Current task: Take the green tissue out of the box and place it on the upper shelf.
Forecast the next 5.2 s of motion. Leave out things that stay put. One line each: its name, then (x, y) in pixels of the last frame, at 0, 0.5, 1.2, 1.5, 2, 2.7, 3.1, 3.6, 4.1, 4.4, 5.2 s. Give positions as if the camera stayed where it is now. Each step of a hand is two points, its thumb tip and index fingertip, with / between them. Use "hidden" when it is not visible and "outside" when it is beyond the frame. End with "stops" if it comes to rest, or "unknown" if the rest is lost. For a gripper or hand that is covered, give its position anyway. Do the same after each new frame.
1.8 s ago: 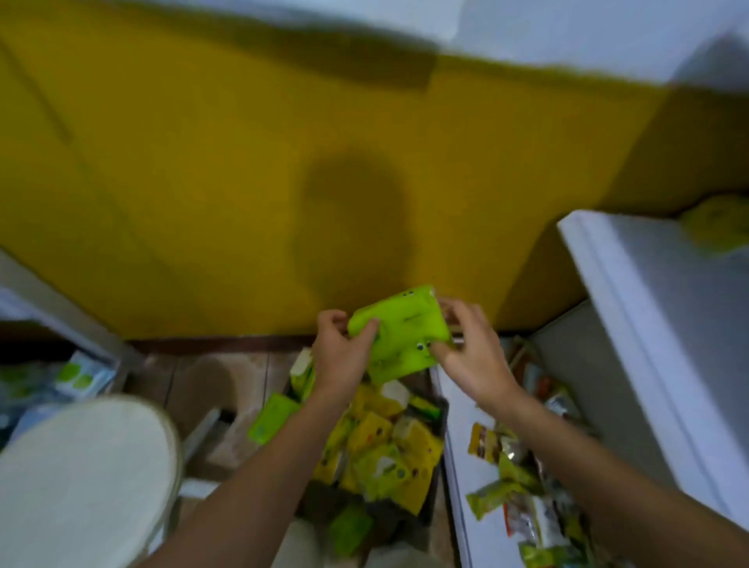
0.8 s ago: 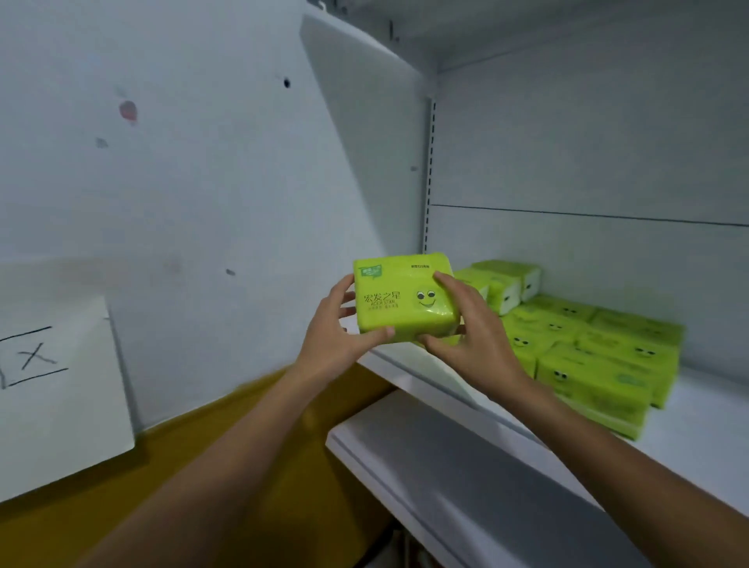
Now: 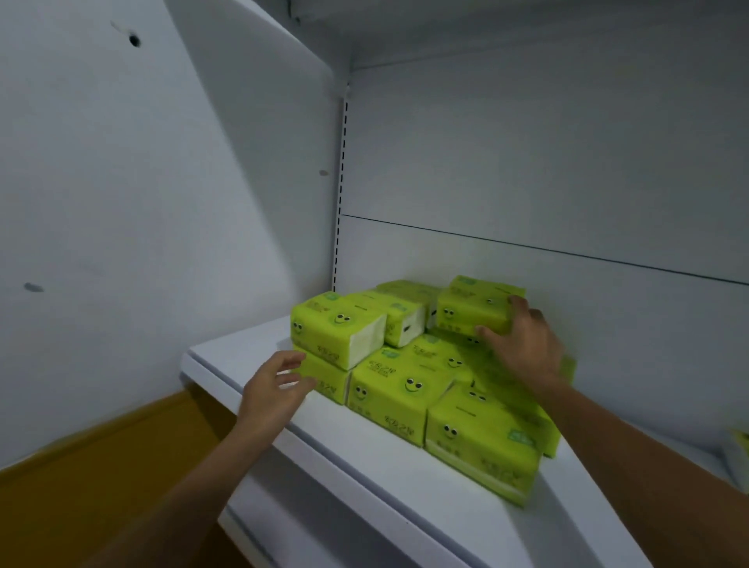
green smiley tissue pack: (480, 309) (466, 315) (472, 317) stops
green smiley tissue pack: outside outside outside outside outside outside outside outside (161, 467) (384, 345) (449, 338)
left hand: (313, 379)/(308, 359) (322, 381)/(310, 359) (255, 452)/(247, 417) outside outside outside outside outside (154, 540)/(158, 374) (296, 433)/(284, 351) (359, 430)/(346, 385)
right hand: (478, 327)/(513, 300) (465, 329)/(496, 312) (341, 354)/(366, 298) outside/(187, 497) outside outside outside outside (225, 504)/(260, 404) (400, 385)/(432, 319) (441, 354)/(476, 326)

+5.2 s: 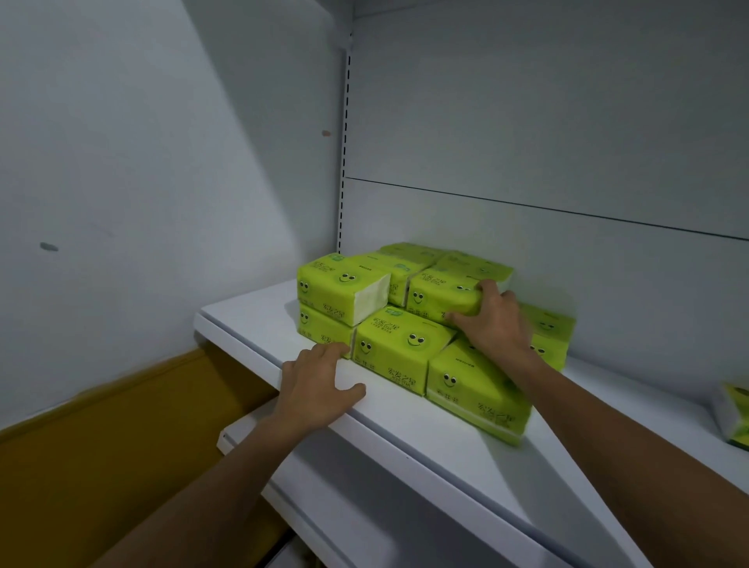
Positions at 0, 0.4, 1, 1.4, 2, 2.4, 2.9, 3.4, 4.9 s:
green smiley tissue pack: outside outside outside outside outside outside outside (129, 455) (413, 309)
left hand: (363, 380)/(351, 341) (325, 384)/(315, 350) outside outside outside outside outside (123, 501)/(99, 401) (345, 375)/(336, 340)
right hand: (443, 311)/(479, 285) (405, 286)/(438, 237) outside/(74, 553) outside outside outside outside (151, 458)/(188, 380) (407, 331)/(461, 298)

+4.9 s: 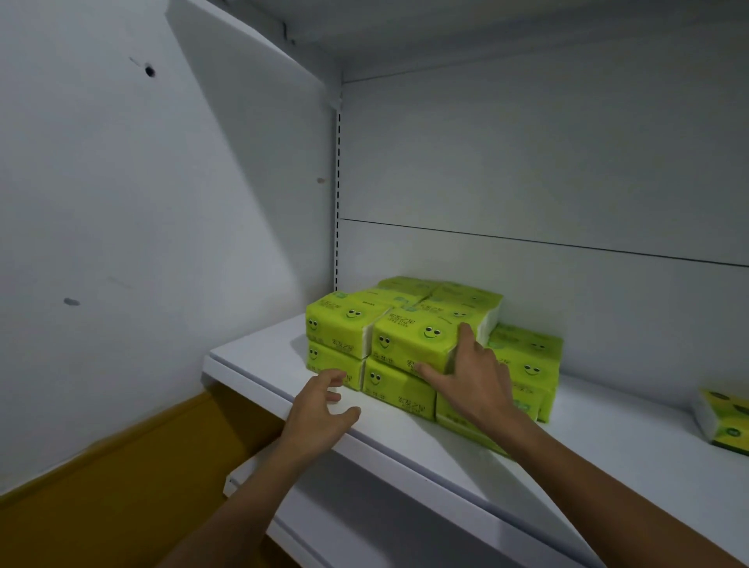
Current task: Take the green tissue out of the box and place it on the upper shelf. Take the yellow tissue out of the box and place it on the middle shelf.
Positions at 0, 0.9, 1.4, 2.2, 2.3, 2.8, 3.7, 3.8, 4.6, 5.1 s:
torn yellow tissue pack: outside outside outside outside outside outside outside outside (316, 506) outside
left hand: (359, 406)/(347, 374) outside outside outside outside outside outside outside (286, 505)/(285, 454) (547, 554)/(517, 468)
right hand: (415, 360)/(460, 326) outside/(144, 567) outside outside outside outside outside outside (357, 476)/(393, 422) outside/(718, 499)

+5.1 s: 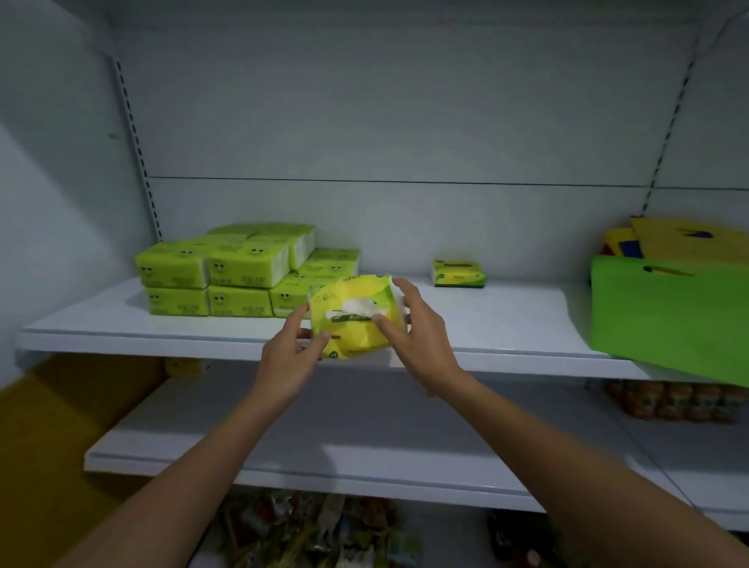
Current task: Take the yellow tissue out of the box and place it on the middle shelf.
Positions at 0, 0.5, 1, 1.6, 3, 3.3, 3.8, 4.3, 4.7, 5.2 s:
torn yellow tissue pack: (356, 315) (446, 280) (470, 290) (467, 284) hidden hidden hidden hidden hidden hidden
left hand: (328, 326)/(312, 298) (435, 308)/(417, 271) (456, 298)/(447, 285) (453, 292)/(445, 282) outside outside outside outside outside outside
right hand: (373, 314)/(392, 276) (455, 304)/(475, 262) (481, 300)/(491, 287) (476, 292)/(488, 282) (11, 543)/(7, 494) outside outside outside outside outside

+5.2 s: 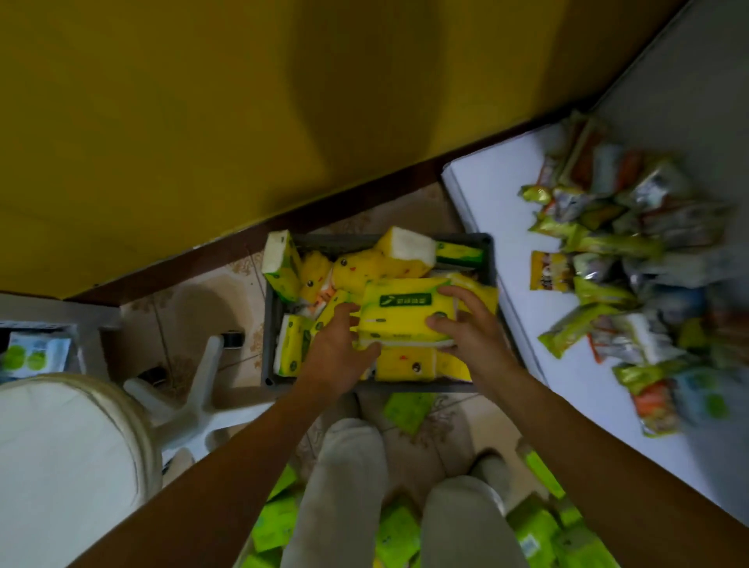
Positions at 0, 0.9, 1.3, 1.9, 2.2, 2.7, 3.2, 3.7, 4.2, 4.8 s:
yellow tissue pack with green label: (328, 316) (328, 316) (328, 316) (328, 316) (328, 316) (328, 316) (328, 316) (328, 316) (340, 319) (365, 323)

